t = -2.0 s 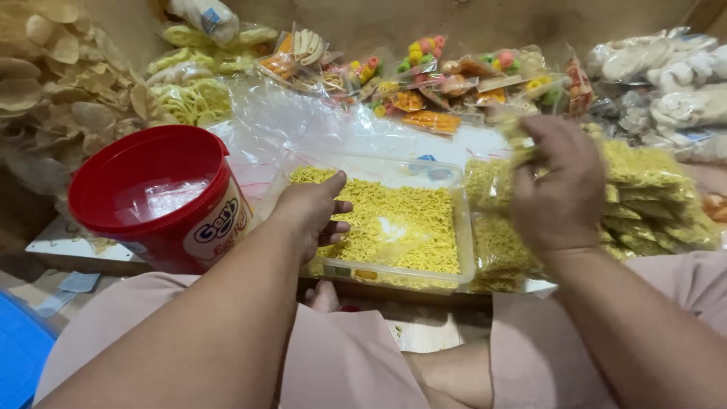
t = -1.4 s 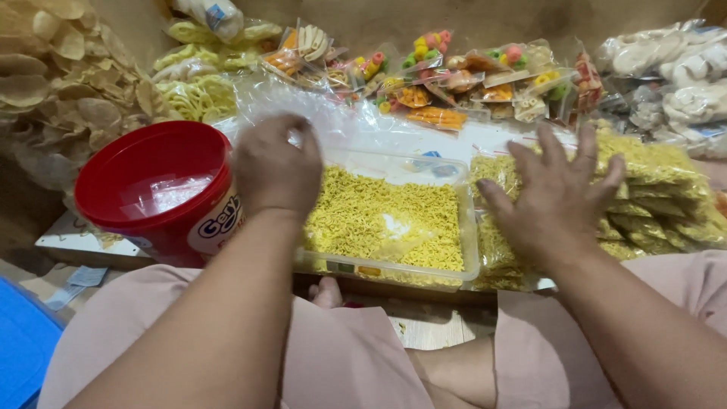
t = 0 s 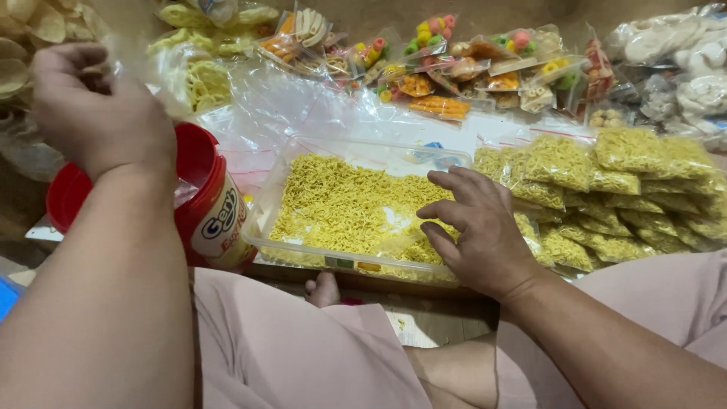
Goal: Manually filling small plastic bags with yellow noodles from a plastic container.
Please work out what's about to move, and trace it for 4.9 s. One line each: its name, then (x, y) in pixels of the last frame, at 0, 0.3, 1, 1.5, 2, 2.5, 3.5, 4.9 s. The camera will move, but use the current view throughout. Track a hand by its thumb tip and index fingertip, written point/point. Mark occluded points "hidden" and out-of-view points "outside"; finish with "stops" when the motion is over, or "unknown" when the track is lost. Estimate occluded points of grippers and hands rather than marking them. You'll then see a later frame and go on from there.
small clear zip bag for noodles: (139, 70) (332, 106) (371, 170) (364, 212) (362, 213) (365, 193) (359, 232) (351, 188)
translucent plastic spoon: hidden hidden hidden hidden hidden hidden (386, 242) (372, 160)
left hand: (108, 80)/(104, 59) (312, 116)/(305, 89) (358, 154)/(350, 160) (381, 178)/(354, 181) (371, 204)/(362, 207) (388, 226)/(370, 167) (368, 259)/(355, 238) (358, 208)/(348, 180)
right hand: (424, 229)/(421, 219) (410, 164)/(400, 172) (389, 183)/(396, 179) (391, 183)/(381, 159) (382, 190)/(380, 182) (384, 208)/(381, 213) (408, 245)/(399, 252) (407, 159)/(395, 152)

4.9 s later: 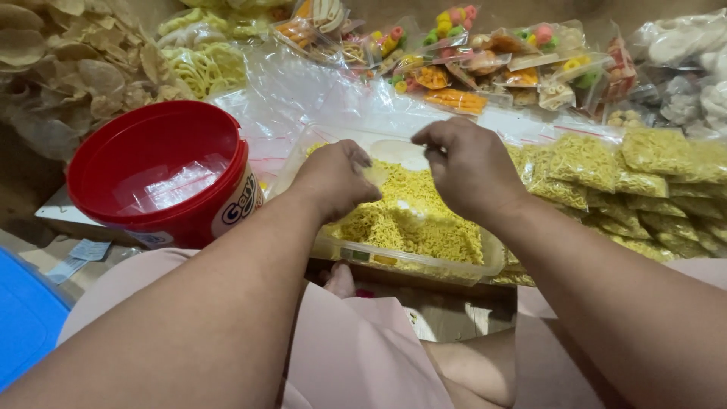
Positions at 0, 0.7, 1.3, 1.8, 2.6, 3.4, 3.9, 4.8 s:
small clear zip bag for noodles: (370, 180) (372, 208) (364, 194) (370, 180) (374, 222) (368, 195) (376, 188) (382, 199)
translucent plastic spoon: (395, 151) (393, 231) (389, 190) (388, 156) (400, 234) (413, 184) (390, 175) (446, 216)
left hand: (377, 200)/(368, 171) (369, 226)/(370, 202) (359, 217)/(367, 185) (379, 200)/(367, 174) (371, 252)/(377, 227) (365, 213)/(368, 186) (394, 215)/(384, 179) (388, 184)/(383, 140)
right hand: (431, 152)/(419, 145) (426, 237)/(413, 242) (422, 191)/(414, 190) (418, 155)/(400, 147) (433, 246)/(420, 256) (440, 194)/(441, 196) (414, 186)/(406, 187) (408, 175)/(396, 168)

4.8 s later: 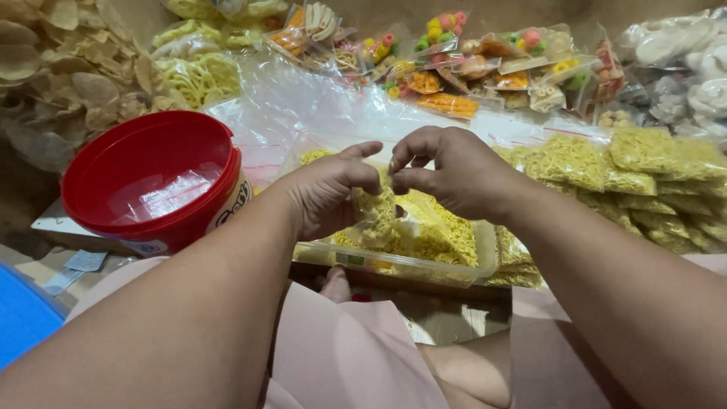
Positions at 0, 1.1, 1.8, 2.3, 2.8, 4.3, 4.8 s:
small clear zip bag for noodles: (374, 207) (385, 182) (385, 188) (382, 193) (408, 188) (405, 201) (400, 203)
left hand: (379, 192)/(374, 148) (399, 186)/(385, 166) (396, 171)/(392, 166) (374, 154)/(373, 155) (396, 161)/(384, 159) (389, 183)/(389, 180) (388, 185)/(391, 184)
right hand: (398, 182)/(386, 176) (419, 165)/(408, 159) (418, 173)/(408, 167) (430, 160)/(421, 158) (427, 160)/(424, 163) (424, 178)/(419, 174) (421, 182)/(417, 179)

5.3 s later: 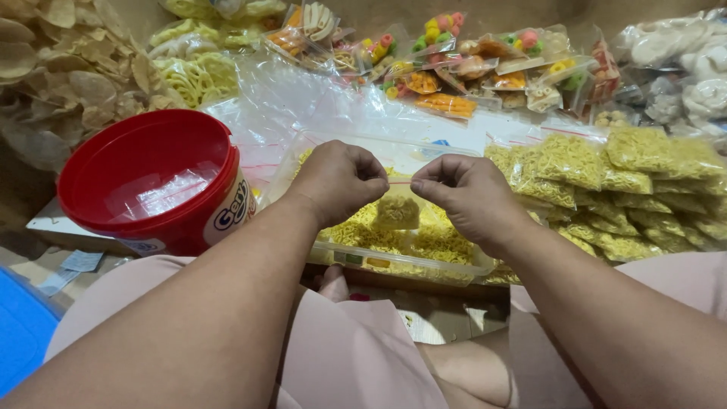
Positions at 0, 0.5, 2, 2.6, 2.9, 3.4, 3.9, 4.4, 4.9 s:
small clear zip bag for noodles: (398, 207) (394, 214) (393, 208) (388, 205) (404, 202) (441, 209) (620, 94) (620, 126) (620, 157)
left hand: (387, 186)/(385, 184) (389, 191)/(390, 190) (395, 182)/(391, 180) (398, 185)/(368, 171) (417, 185)/(377, 165) (439, 186)/(424, 194) (412, 177)/(404, 186) (307, 111)/(319, 109) (175, 159)/(119, 122)
right hand: (415, 188)/(413, 182) (405, 193)/(403, 188) (413, 179)/(411, 179) (393, 198)/(405, 197) (412, 199)/(428, 178) (413, 228)/(433, 187) (621, 93)/(622, 82) (537, 154)/(578, 119) (419, 238)/(417, 218)

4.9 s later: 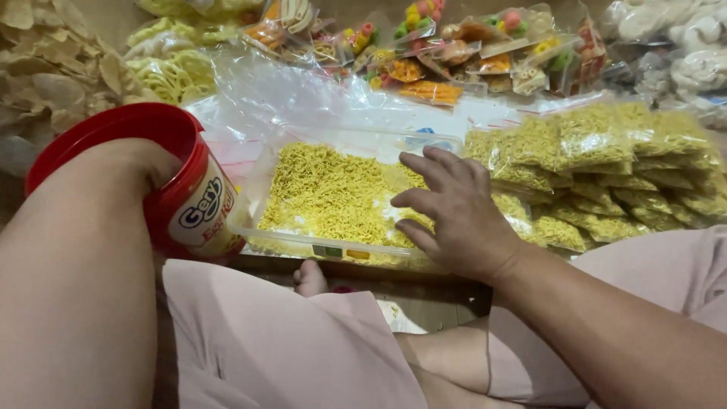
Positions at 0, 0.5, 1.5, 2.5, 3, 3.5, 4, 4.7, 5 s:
small clear zip bag for noodles: hidden hidden (301, 101) (384, 189) (392, 201) (313, 165) (348, 197) (369, 206) (343, 170)
translucent plastic spoon: hidden hidden hidden hidden hidden (394, 186) (405, 170) (394, 222) (380, 210)
left hand: (147, 159)/(87, 123) (115, 134)/(91, 142) (278, 90)/(253, 54) (392, 178)/(375, 172) (405, 221)/(406, 184) (324, 195)/(306, 174) (348, 224)/(334, 211) (376, 233)/(370, 213) (339, 197)/(341, 176)
right hand: (399, 227)/(396, 207) (404, 217)/(400, 202) (402, 199)/(398, 181) (410, 177)/(420, 151) (395, 207)/(396, 219) (420, 207)/(419, 218) (438, 163)/(413, 156) (411, 224)/(413, 232) (415, 202)/(404, 213)

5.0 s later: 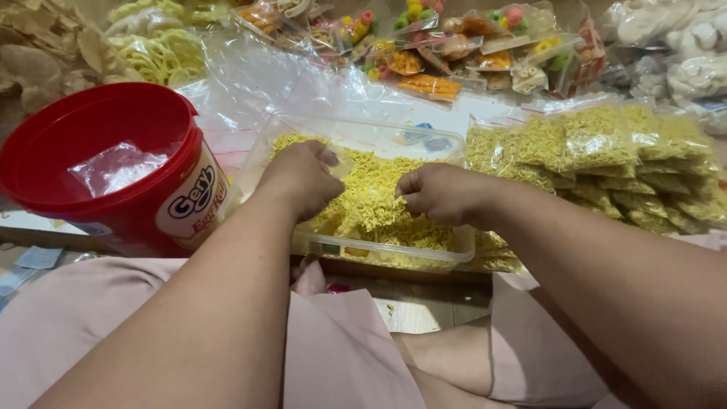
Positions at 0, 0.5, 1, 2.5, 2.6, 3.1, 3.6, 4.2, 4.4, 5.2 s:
small clear zip bag for noodles: (337, 165) (345, 174) (341, 159) (337, 172) (338, 170) (312, 147) (308, 142) (314, 159) (333, 166) (313, 166)
translucent plastic spoon: (375, 207) (374, 162) (368, 140) (367, 177) (365, 176) (388, 147) (344, 220) (362, 170) (355, 148) (399, 204)
left hand: (333, 193)/(335, 170) (361, 204)/(348, 167) (360, 185)/(341, 164) (336, 190)/(336, 172) (338, 189)/(338, 166) (323, 167)/(304, 150) (319, 166)/(305, 148) (307, 163)/(306, 159) (337, 177)/(331, 162) (324, 136)/(304, 124)
right hand: (411, 200)/(399, 211) (394, 162)/(390, 173) (408, 138)/(391, 129) (398, 169)/(396, 167) (395, 169)/(392, 166) (413, 156)/(400, 144) (374, 229)/(364, 230) (404, 178)/(394, 172) (401, 155)/(389, 149) (423, 195)/(413, 193)

